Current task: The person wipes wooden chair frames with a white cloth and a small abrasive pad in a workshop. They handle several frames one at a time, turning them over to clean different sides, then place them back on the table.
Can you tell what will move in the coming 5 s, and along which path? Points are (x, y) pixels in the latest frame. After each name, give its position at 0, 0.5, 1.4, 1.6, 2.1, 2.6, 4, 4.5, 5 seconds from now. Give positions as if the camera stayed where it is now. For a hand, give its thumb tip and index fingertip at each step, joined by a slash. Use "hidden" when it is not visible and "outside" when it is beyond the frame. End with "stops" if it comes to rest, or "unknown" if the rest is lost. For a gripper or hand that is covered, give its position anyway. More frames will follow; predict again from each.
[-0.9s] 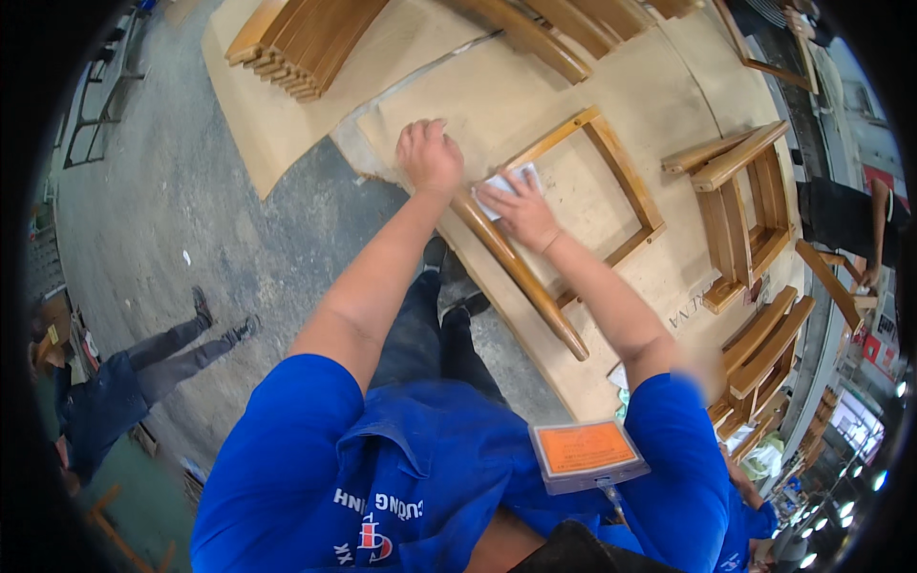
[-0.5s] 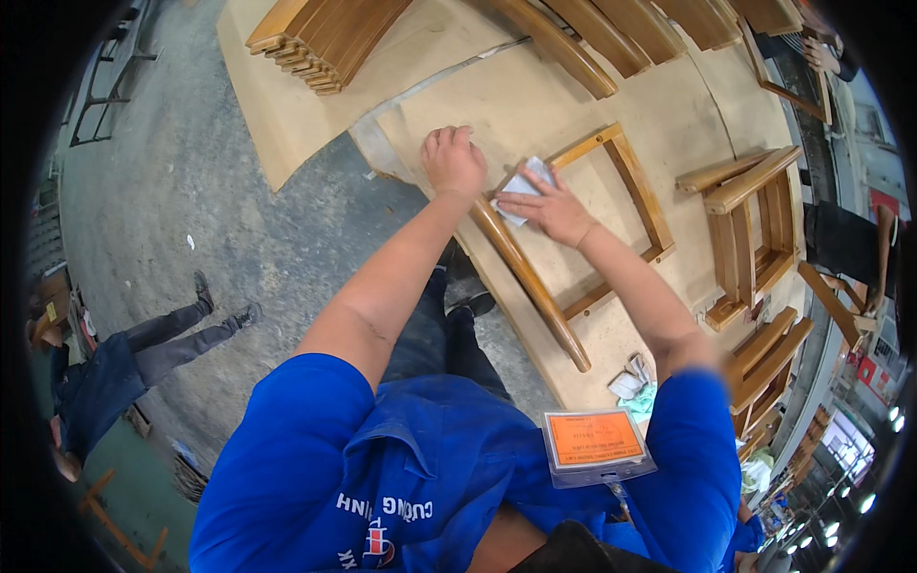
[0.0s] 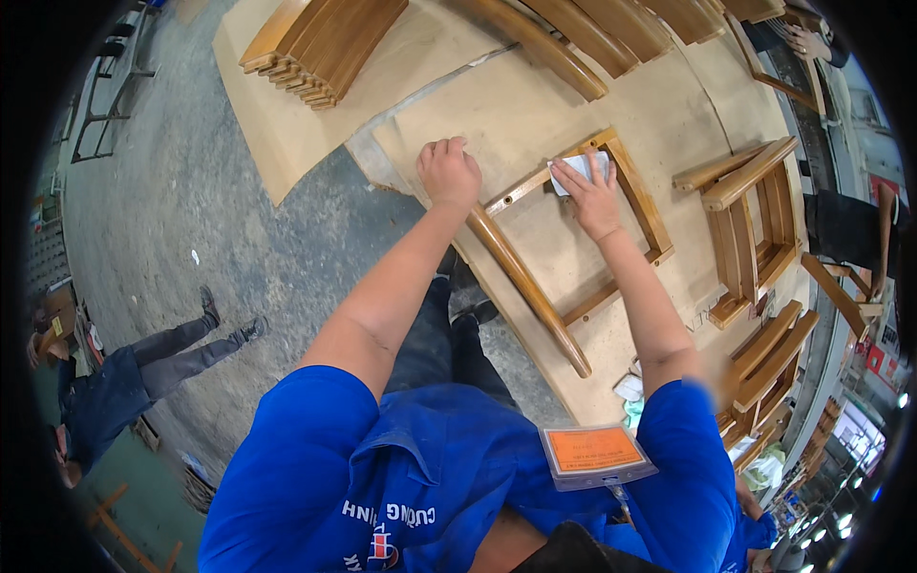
wooden chair side frame: (565, 246) (568, 241) (569, 246) (571, 237) (568, 239) (553, 283) (555, 260) stops
white abrasive pad: (579, 172) (550, 194) (615, 148) (582, 174) (637, 187) (627, 271) (622, 299) (611, 307) (610, 305)
left hand: (464, 157)/(464, 144) (462, 157)/(461, 144) (464, 162)/(461, 148) (469, 160)/(468, 147) (468, 157)/(467, 147) (502, 262)/(483, 218) (535, 186)/(529, 153) stops
right hand: (560, 197)/(545, 169) (551, 204)/(539, 174) (609, 155)/(615, 131) (568, 182)/(569, 153) (634, 189)/(638, 176) (621, 269)/(629, 262) (605, 301)/(620, 285) (600, 310)/(614, 296) (597, 308)/(614, 294)

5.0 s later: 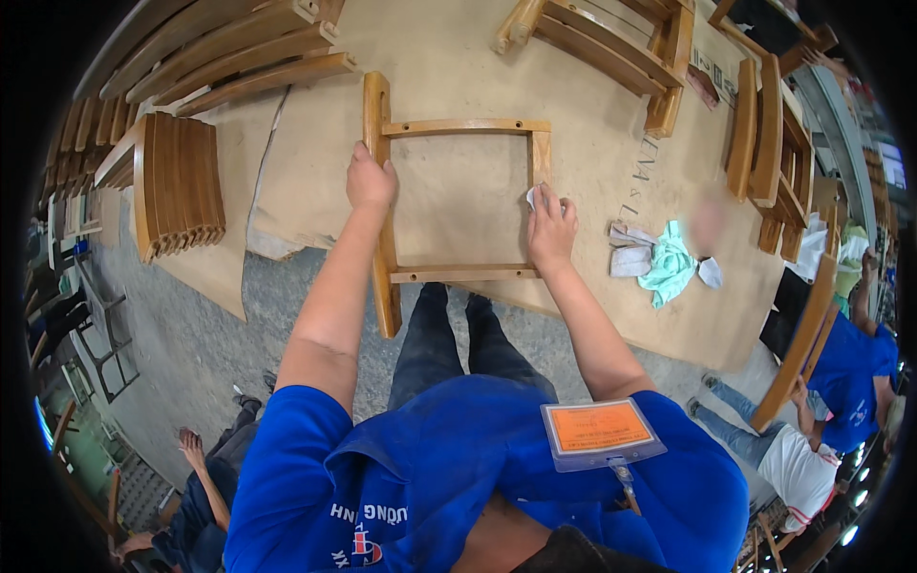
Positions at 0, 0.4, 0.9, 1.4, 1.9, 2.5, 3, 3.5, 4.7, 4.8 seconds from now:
white abrasive pad: (540, 201) (542, 207) (546, 203) (547, 184) (544, 170) (542, 171) (538, 174) (581, 221) (554, 223) (553, 215)
right hand: (529, 212)/(536, 188) (533, 218)/(540, 194) (536, 208)/(544, 186) (540, 196)/(546, 174) (540, 183)/(542, 158) (547, 189)/(538, 160) (539, 190)/(535, 163) (578, 215)/(569, 207) (542, 232)/(560, 225) (541, 229)/(559, 221)

